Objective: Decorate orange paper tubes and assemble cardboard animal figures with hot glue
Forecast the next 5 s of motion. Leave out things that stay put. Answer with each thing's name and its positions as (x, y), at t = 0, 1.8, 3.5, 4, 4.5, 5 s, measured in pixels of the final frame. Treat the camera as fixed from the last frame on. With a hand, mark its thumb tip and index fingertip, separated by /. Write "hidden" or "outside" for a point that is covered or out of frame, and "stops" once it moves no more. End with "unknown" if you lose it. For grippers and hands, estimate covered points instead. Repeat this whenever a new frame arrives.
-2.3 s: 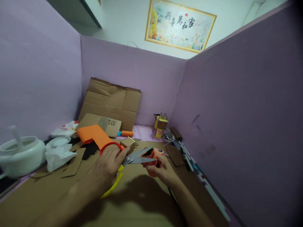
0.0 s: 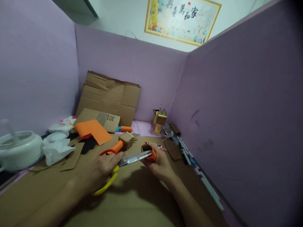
right hand: (143, 159)/(143, 154) (141, 158)/(141, 151) (141, 159)/(140, 152) (141, 158)/(142, 148) (143, 156)/(145, 147) (146, 156)/(145, 146)

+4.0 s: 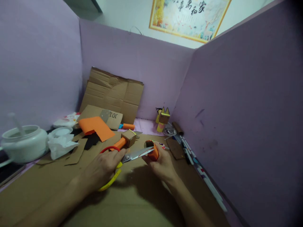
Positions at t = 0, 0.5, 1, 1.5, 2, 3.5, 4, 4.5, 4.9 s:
right hand: (144, 155)/(144, 145) (146, 153)/(147, 144) (149, 154)/(147, 143) (148, 151)/(148, 142) (146, 152)/(149, 141) (148, 148)/(153, 140) (148, 148)/(153, 139) (150, 153)/(150, 142) (147, 154)/(148, 143)

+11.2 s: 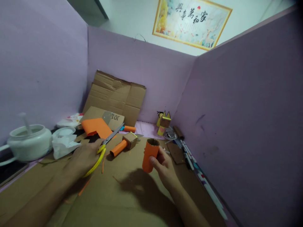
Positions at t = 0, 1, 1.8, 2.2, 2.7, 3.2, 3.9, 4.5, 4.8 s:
red and yellow scissors: (102, 146) (99, 154) stops
spotted orange paper tube: (150, 156) (147, 157) (139, 157) (132, 154) (133, 152) (131, 152) stops
floral hot glue gun: hidden (162, 152) (162, 152) (158, 150) (166, 137) (167, 145) (161, 154) stops
left hand: (104, 150)/(105, 144) (144, 172)/(147, 161) (140, 165)/(140, 160) (133, 161)/(134, 157) (132, 162)/(132, 160) (128, 159)/(130, 156) (128, 156)/(128, 157) (127, 155)/(129, 153) (127, 155)/(129, 152)
right hand: (150, 156)/(148, 146) (154, 162)/(142, 150) (156, 144)/(156, 139) (156, 157)/(161, 154) (162, 149)/(163, 149) (164, 158)/(160, 150) (158, 165)/(153, 158) (158, 163)/(155, 159) (157, 164)/(155, 160)

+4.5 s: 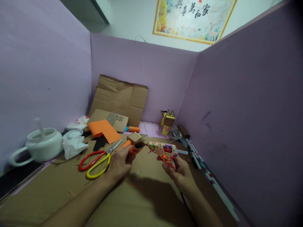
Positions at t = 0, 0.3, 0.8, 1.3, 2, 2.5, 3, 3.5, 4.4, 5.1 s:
floral hot glue gun: (164, 152) (163, 152) (162, 152) (162, 152) (161, 154) (159, 155) (159, 157) stops
left hand: (131, 155)/(134, 153) (131, 155)/(133, 153) (131, 155)/(134, 152) (131, 152)/(133, 149) (131, 151)/(132, 146) stops
right hand: (162, 162)/(159, 158) (161, 163)/(159, 160) (160, 164)/(159, 162) (162, 163)/(160, 162) (161, 164)/(160, 163) (160, 166)/(158, 164) (159, 167)/(158, 166) (159, 168)/(158, 167) (158, 169)/(157, 169) (158, 169)/(156, 169)

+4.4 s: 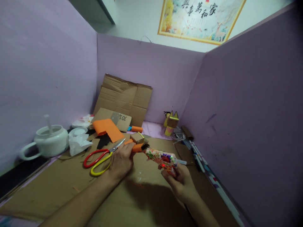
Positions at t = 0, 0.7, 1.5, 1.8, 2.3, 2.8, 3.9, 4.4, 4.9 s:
floral hot glue gun: (162, 159) (163, 159) (167, 155) (165, 157) (163, 158) (167, 149) (165, 153) stops
right hand: (161, 169)/(160, 169) (161, 169)/(159, 170) (167, 165)/(164, 165) (163, 167)/(161, 168) (162, 169)/(161, 170) (166, 159)/(164, 158) (164, 163)/(163, 164) stops

